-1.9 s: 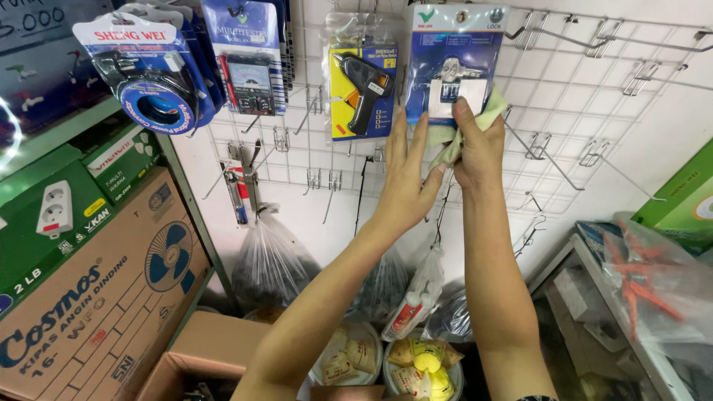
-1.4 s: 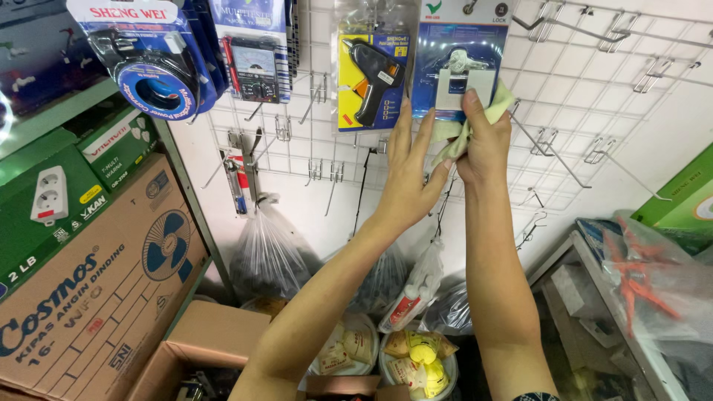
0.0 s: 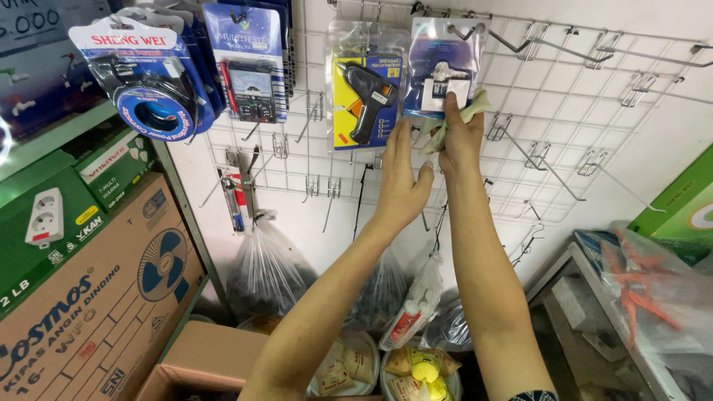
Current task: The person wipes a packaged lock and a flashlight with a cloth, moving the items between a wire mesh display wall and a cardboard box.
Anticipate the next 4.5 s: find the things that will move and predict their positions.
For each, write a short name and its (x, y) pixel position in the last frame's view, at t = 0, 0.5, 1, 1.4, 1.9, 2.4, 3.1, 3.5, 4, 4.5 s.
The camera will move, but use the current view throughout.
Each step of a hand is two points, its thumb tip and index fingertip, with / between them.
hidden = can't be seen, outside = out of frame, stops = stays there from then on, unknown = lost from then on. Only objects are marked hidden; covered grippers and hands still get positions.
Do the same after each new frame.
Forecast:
pale green cloth: (457, 120) (442, 129) (439, 125) (449, 190) (356, 371) outside outside outside outside outside
padlock in blue blister pack: (443, 70) (446, 63) (444, 63) (409, 76) hidden hidden hidden hidden hidden hidden
left hand: (427, 165)/(405, 119) (430, 168)/(407, 118) (432, 177)/(410, 123) (440, 238)/(421, 191) outside outside outside outside outside outside
right hand: (450, 97)/(463, 90) (453, 96)/(451, 99) (447, 100)/(446, 103) (460, 198)/(437, 179) (392, 361)/(360, 336) outside outside outside outside outside

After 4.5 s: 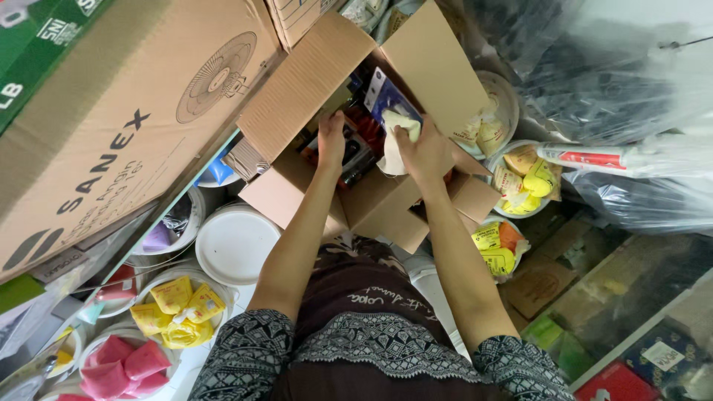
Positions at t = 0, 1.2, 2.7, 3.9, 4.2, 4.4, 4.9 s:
pale green cloth: (397, 138) (405, 160) (479, 264) (531, 275) (550, 271) (576, 278) (606, 254)
padlock in blue blister pack: (392, 105) (407, 130) (458, 185) (501, 231) (510, 246) (509, 256) (489, 262)
left hand: (339, 111)/(335, 106) (375, 204)/(375, 202) (445, 173)/(492, 157) (491, 217)/(525, 225) (514, 243)/(538, 234) (518, 246)/(549, 241) (512, 234)/(539, 231)
right hand: (398, 127)/(415, 117) (414, 152)/(421, 146) (503, 259)/(498, 237) (504, 289)/(517, 271) (533, 288)/(549, 261) (568, 297)/(590, 264) (540, 283)/(572, 257)

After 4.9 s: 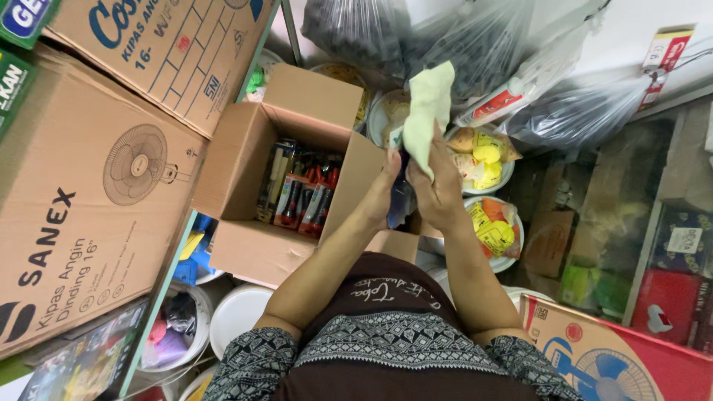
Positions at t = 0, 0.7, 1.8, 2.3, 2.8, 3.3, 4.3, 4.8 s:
pale green cloth: (428, 109) (405, 130) (411, 147) (424, 136) (449, 122) (463, 140) (405, 140) (397, 173)
padlock in blue blister pack: (399, 184) (388, 167) (401, 139) (401, 151) (405, 153) (395, 137) (391, 151) (375, 135)
left hand: (389, 148)/(420, 140) (377, 128)/(412, 128) (387, 127)/(423, 132) (379, 127)/(422, 124) (375, 128)/(421, 121) (355, 115)/(412, 107) (378, 124)/(418, 129) (352, 118)/(386, 117)
right hand: (412, 161)/(412, 127) (410, 164)/(407, 150) (404, 179)/(406, 166) (427, 151)/(429, 141) (444, 142)/(446, 128) (461, 153)/(463, 136) (401, 181)/(402, 154) (396, 198)/(394, 175)

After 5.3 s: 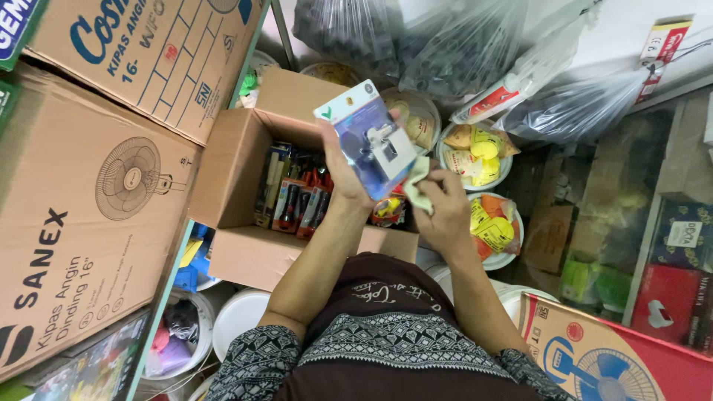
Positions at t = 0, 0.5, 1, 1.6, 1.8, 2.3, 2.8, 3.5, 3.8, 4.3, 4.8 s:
pale green cloth: (417, 184) (434, 172) (417, 168) (451, 217) (470, 223) (479, 223) (475, 224) (606, 136) (708, 43) outside outside
padlock in blue blister pack: (368, 140) (372, 145) (389, 151) (480, 143) (518, 149) (532, 156) (526, 155) outside outside hidden hidden
left hand: (314, 123)/(380, 105) (312, 142)/(386, 101) (338, 142)/(404, 111) (445, 138)/(542, 98) (522, 123)/(563, 32) (533, 108)/(572, 99) (531, 115)/(570, 106) (704, 92)/outside outside unknown
right hand: (418, 199)/(419, 184) (417, 189)/(424, 168) (411, 204)/(412, 187) (493, 186)/(491, 149) (523, 199)/(514, 156) (532, 217)/(526, 167) (527, 211)/(520, 168) (662, 115)/(687, 78) outside outside outside

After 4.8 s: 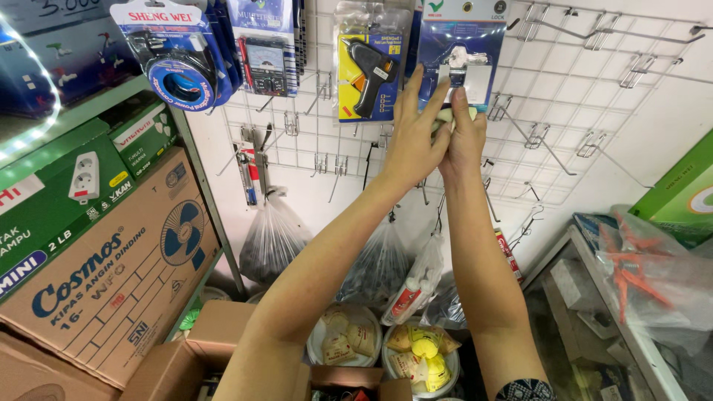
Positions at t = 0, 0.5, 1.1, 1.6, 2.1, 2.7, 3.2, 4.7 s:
pale green cloth: (455, 114) (452, 116) (442, 105) (424, 107) (455, 165) (331, 338) outside outside
left hand: (445, 126)/(446, 80) (443, 128)/(445, 83) (444, 150)/(444, 111) (455, 153)/(443, 112) (463, 187)/(448, 144) (343, 375)/(320, 324) outside outside
right hand: (462, 91)/(450, 90) (460, 90)/(452, 87) (455, 79)/(447, 90) (449, 87)/(433, 96) (486, 153)/(459, 136) (359, 324)/(338, 306) outside/(267, 400) outside

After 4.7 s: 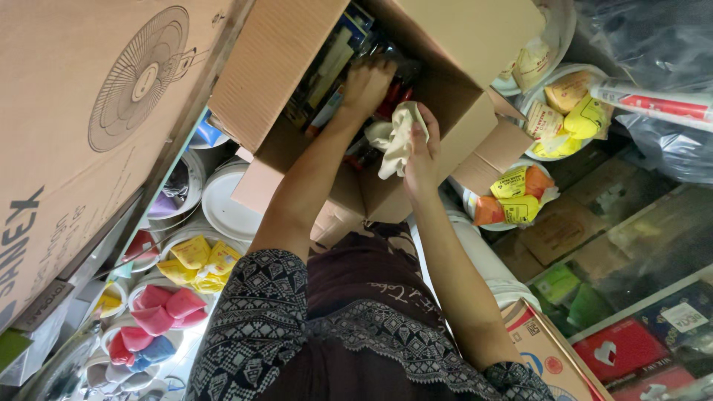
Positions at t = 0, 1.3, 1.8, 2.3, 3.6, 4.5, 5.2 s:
pale green cloth: (397, 138) (431, 219) (440, 252) (565, 365) (549, 345) (591, 319) (541, 270)
padlock in blue blister pack: hidden (428, 175) (476, 190) (477, 244) (465, 300) (515, 292) (516, 258)
left hand: (385, 74)/(387, 70) (401, 145)/(405, 148) (469, 236)/(516, 181) (438, 230)/(522, 220) (484, 262)/(527, 309) (494, 284)/(547, 283) (478, 241)/(538, 248)
right hand: (418, 123)/(415, 107) (470, 178)/(465, 143) (514, 225)/(498, 188) outside/(612, 355) (502, 368)/(529, 339) (613, 319)/(629, 293) (566, 278)/(569, 255)

